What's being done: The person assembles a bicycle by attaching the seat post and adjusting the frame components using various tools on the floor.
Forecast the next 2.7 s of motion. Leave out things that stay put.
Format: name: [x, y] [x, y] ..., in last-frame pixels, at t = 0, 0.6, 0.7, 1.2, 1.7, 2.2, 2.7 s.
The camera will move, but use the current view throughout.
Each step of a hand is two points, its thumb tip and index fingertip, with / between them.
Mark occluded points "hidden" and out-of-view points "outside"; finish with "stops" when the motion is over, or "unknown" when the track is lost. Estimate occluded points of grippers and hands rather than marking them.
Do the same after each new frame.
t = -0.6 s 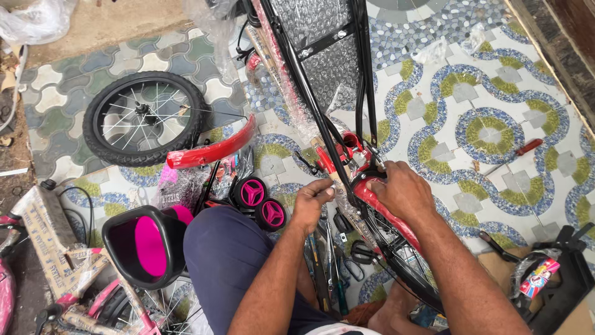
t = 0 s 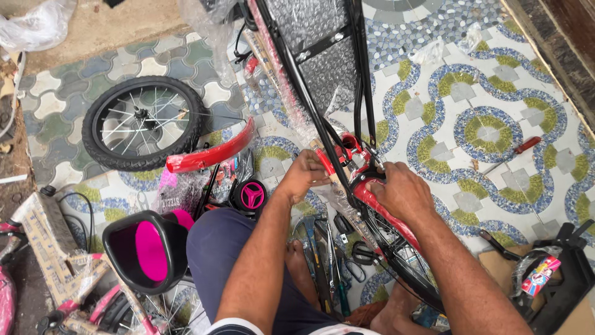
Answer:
red bicycle frame with black rack: [351, 166] [355, 171] [355, 169] [328, 179] [330, 184] [329, 188] [338, 187]
left hand: [326, 175]/[321, 161] [331, 167]/[336, 162] [322, 168]/[322, 163] [329, 191]/[330, 185] [341, 192]/[344, 179] [340, 202]/[343, 188] [340, 199]/[341, 179]
right hand: [369, 187]/[387, 173] [372, 190]/[389, 174] [374, 188]/[390, 172] [462, 232]/[470, 226] [441, 304]/[437, 300] [428, 273]/[426, 269] [409, 306]/[412, 298]

